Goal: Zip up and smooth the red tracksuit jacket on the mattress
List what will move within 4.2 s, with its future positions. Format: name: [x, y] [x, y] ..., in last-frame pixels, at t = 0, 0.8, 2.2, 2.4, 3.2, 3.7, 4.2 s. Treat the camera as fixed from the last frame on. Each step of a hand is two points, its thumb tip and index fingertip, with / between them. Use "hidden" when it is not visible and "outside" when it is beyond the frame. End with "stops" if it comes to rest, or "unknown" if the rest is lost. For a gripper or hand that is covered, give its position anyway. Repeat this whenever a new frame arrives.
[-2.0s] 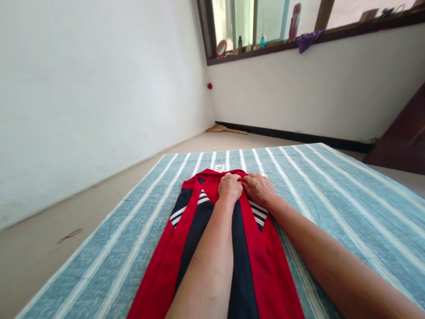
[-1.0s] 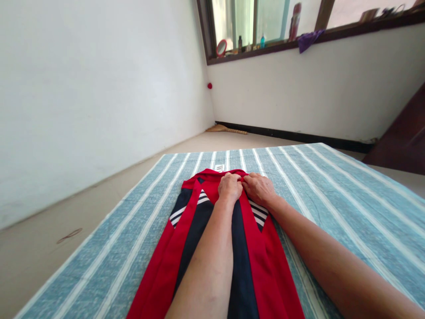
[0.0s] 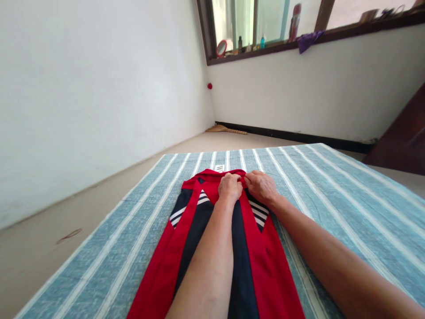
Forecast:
right hand: [246, 178]/[247, 183] [243, 182]/[239, 185] [240, 184]/[237, 186] [241, 184]/[236, 185] [239, 185]/[237, 186] [238, 187]/[236, 186] [238, 187]/[235, 183]

